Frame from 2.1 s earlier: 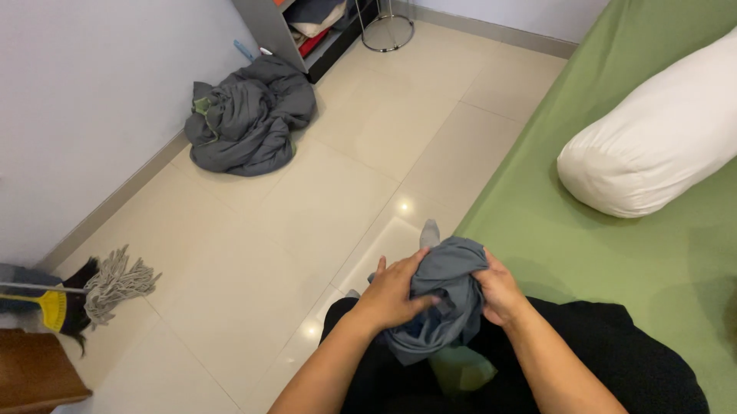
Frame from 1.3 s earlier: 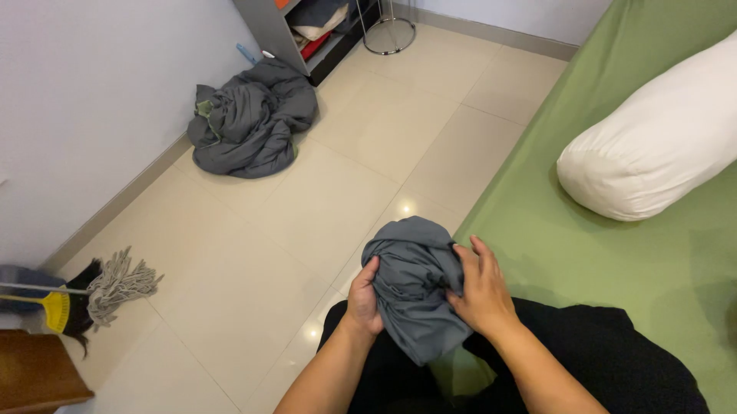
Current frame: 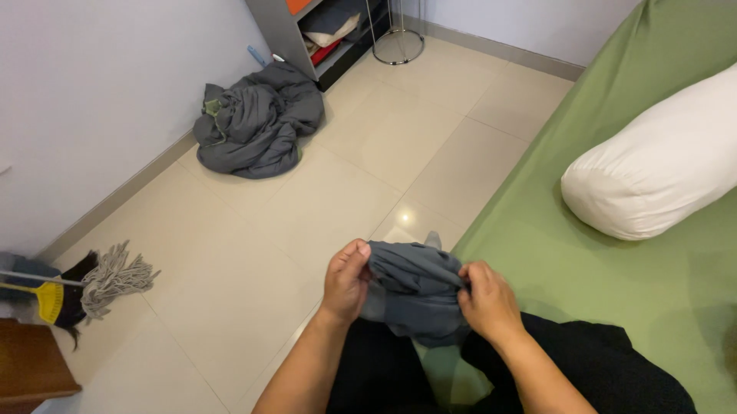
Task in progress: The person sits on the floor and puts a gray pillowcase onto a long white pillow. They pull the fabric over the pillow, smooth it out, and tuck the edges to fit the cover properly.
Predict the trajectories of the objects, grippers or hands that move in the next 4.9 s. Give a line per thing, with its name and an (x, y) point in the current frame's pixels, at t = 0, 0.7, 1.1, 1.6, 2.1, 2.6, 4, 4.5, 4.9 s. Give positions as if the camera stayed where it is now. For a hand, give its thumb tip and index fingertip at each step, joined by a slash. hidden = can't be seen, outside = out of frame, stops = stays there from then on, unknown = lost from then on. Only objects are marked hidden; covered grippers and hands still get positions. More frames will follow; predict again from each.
gray pillowcase: (417, 290) (423, 286) (422, 291) (435, 285) (392, 309) (325, 285) (348, 238) (346, 266) (352, 255)
long white bolster pillow: (666, 159) (666, 159) (666, 159) (666, 159) (666, 159) (666, 159) (666, 159) (736, 108) outside
left hand: (371, 250)/(376, 262) (419, 294)/(412, 250) (371, 267)/(373, 245) (427, 296)/(424, 283) (397, 284)/(391, 256) (240, 213)/(240, 208) (283, 267)/(290, 267) (265, 237)/(275, 233) (283, 191)/(296, 188)
right hand: (460, 292)/(463, 274) (447, 289)/(447, 284) (500, 260)/(498, 260) (474, 271)/(481, 260) (417, 269)/(408, 257) (311, 250)/(308, 222) (443, 257)/(426, 250) (613, 167)/(674, 169) (646, 197)/(690, 216)

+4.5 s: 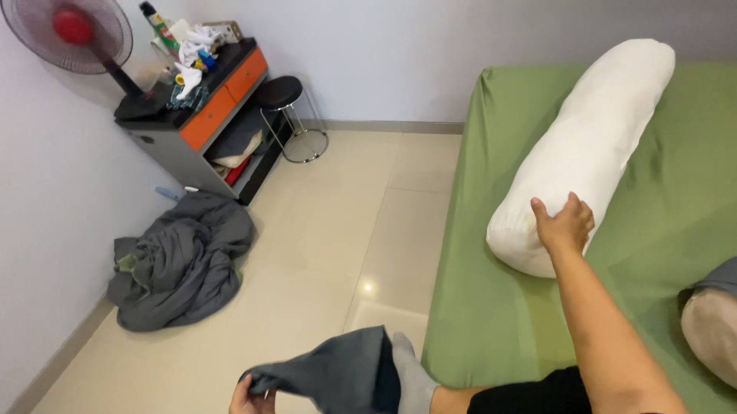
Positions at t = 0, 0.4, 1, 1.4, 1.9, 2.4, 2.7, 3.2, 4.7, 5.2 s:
gray pillowcase: (340, 370) (342, 357) (345, 336) (363, 368) (367, 333) (404, 298) (376, 302) (374, 327) (733, 125) (497, 225)
long white bolster pillow: (585, 152) (597, 147) (585, 323) (506, 363) (552, 380) (569, 341) (498, 339) (478, 353) (548, 327) (524, 338)
left hand: (246, 374)/(255, 365) (252, 316)/(264, 308) (305, 305)/(308, 299) (327, 333)/(331, 326) (344, 301)/(346, 293) (425, 287)/(432, 281) (344, 295)/(350, 287) (424, 294)/(431, 285) (666, 107)/(670, 89) (426, 231)/(433, 230)
right hand: (528, 206)/(568, 194) (561, 219)/(597, 223) (645, 310)/(645, 301) (489, 312)/(489, 272) (599, 400)/(581, 390) (493, 236)/(499, 224) (453, 282)/(456, 268) (421, 286)/(414, 258) (527, 252)/(523, 255) (500, 268)/(511, 273)

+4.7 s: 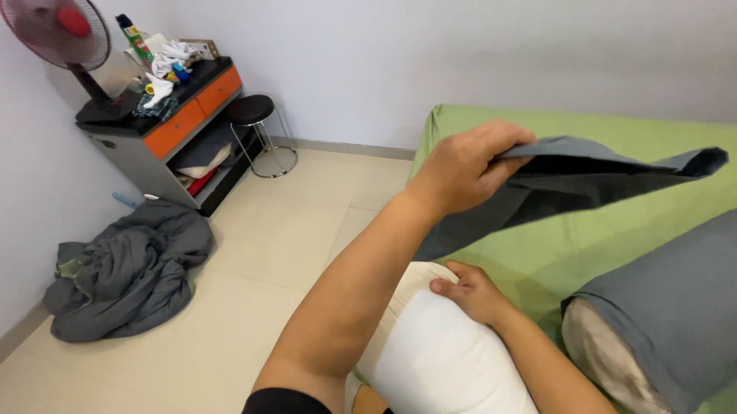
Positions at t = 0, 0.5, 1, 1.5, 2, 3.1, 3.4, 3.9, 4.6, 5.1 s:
gray pillowcase: (564, 184) (419, 255) (431, 256) (430, 259) (400, 259) (390, 269) (402, 277) (395, 280) (403, 271) (398, 276)
long white bolster pillow: (443, 356) (423, 367) (419, 367) (419, 367) (419, 367) (453, 366) (466, 376) (464, 377) (498, 375) (484, 390)
left hand: (517, 164)/(519, 149) (353, 258)/(360, 257) (388, 269)/(401, 263) (398, 271)/(407, 273) (298, 283)/(311, 283) (390, 313)/(392, 309) (393, 356)/(390, 331) (398, 379)/(395, 376) (403, 359)/(390, 347) (394, 393)/(390, 388)
right hand: (432, 283)/(432, 286) (407, 298)/(419, 302) (401, 273)/(396, 273) (400, 283)/(394, 259) (430, 273)/(420, 259) (415, 315)/(419, 256) (431, 302)/(414, 271) (432, 300)/(417, 279) (502, 341)/(506, 308) (463, 338)/(478, 289)

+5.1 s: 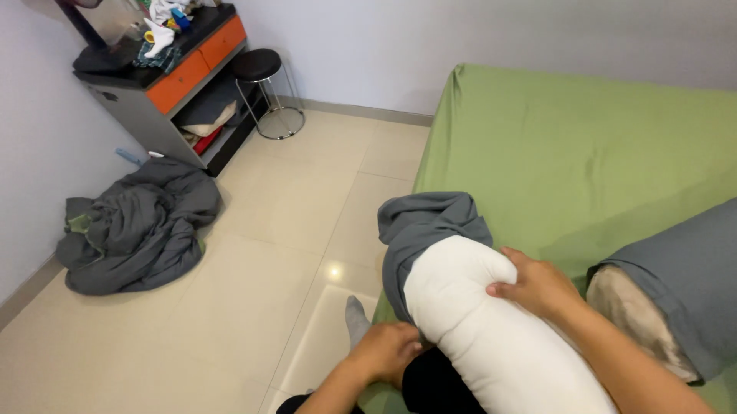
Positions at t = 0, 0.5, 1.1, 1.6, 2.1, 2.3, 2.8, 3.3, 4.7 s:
gray pillowcase: (424, 230) (427, 232) (429, 228) (422, 231) (424, 251) (428, 246) (432, 251) (440, 207) (389, 259)
long white bolster pillow: (504, 339) (473, 354) (472, 350) (482, 359) (500, 356) (506, 355) (519, 352) (550, 329) (522, 362)
left hand: (417, 340)/(413, 335) (404, 250)/(398, 249) (398, 252)/(389, 245) (455, 274)/(453, 271) (442, 307)/(437, 298) (434, 315)/(430, 304) (449, 331)/(439, 327) (458, 310)/(454, 301) (408, 293)/(399, 284)
right hand: (489, 290)/(505, 245) (444, 341)/(435, 285) (454, 337)/(444, 282) (456, 314)/(459, 286) (472, 288)/(478, 254) (488, 277)/(498, 250) (505, 263)/(516, 244) (505, 245)/(507, 200) (416, 319)/(421, 286)

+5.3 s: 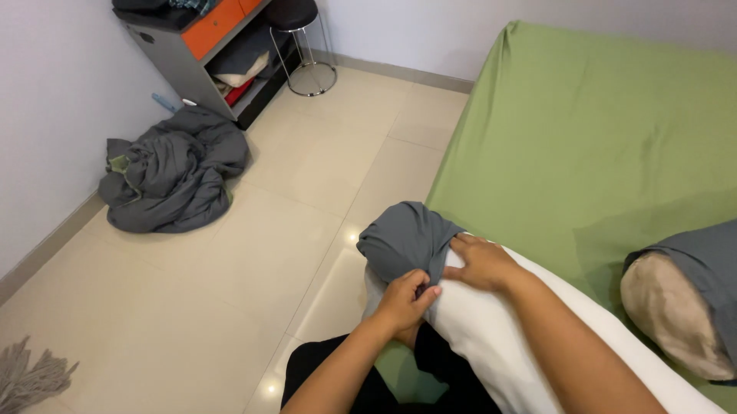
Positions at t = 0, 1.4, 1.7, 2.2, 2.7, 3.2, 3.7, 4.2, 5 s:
gray pillowcase: (405, 239) (435, 201) (460, 220) (443, 232) (451, 227) (469, 219) (472, 221) (443, 231) (455, 238)
long white bolster pillow: (530, 339) (537, 334) (540, 351) (538, 353) (540, 362) (534, 341) (535, 354) (535, 362) (534, 365)
left hand: (438, 293)/(426, 287) (478, 214)/(479, 206) (532, 277)/(524, 274) (472, 305)/(453, 302) (449, 309)/(440, 277) (461, 274)/(459, 247) (525, 277)/(518, 282) (540, 287)/(533, 281) (484, 318)/(478, 319)
right hand: (449, 271)/(458, 239) (460, 322)/(459, 265) (461, 321)/(467, 290) (471, 303)/(482, 261) (514, 302)/(534, 264) (501, 306)/(507, 258) (495, 311)/(496, 310) (460, 316)/(461, 311) (518, 265)/(500, 230)

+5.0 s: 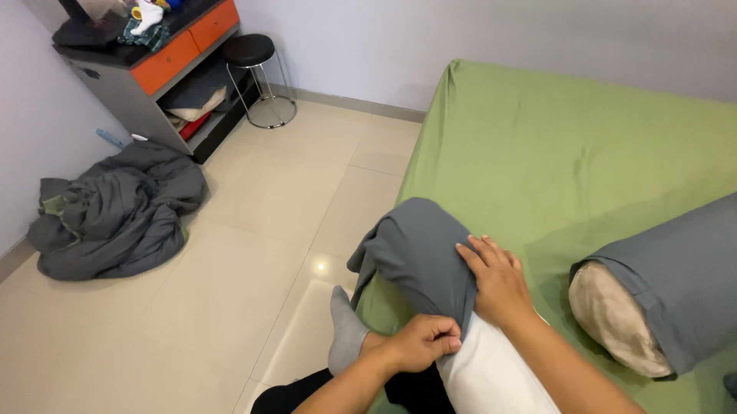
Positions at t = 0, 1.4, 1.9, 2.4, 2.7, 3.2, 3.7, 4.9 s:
gray pillowcase: (421, 255) (430, 234) (416, 217) (401, 230) (407, 250) (416, 256) (448, 261) (439, 301)
long white bolster pillow: (497, 368) (525, 342) (520, 348) (520, 356) (526, 364) (511, 361) (542, 348) hidden
left hand: (452, 329)/(446, 330) (419, 292)/(407, 252) (467, 261)/(448, 232) (482, 255)/(477, 255) (511, 275)/(502, 278) (467, 310)/(457, 310) (482, 329)/(469, 329) (435, 228)/(431, 227)
right hand: (478, 276)/(461, 246) (445, 304)/(460, 253) (460, 297)/(461, 264) (456, 309)/(475, 280) (465, 313)/(480, 287) (482, 280)/(492, 258) (527, 294)/(526, 258) (442, 253)/(433, 247)

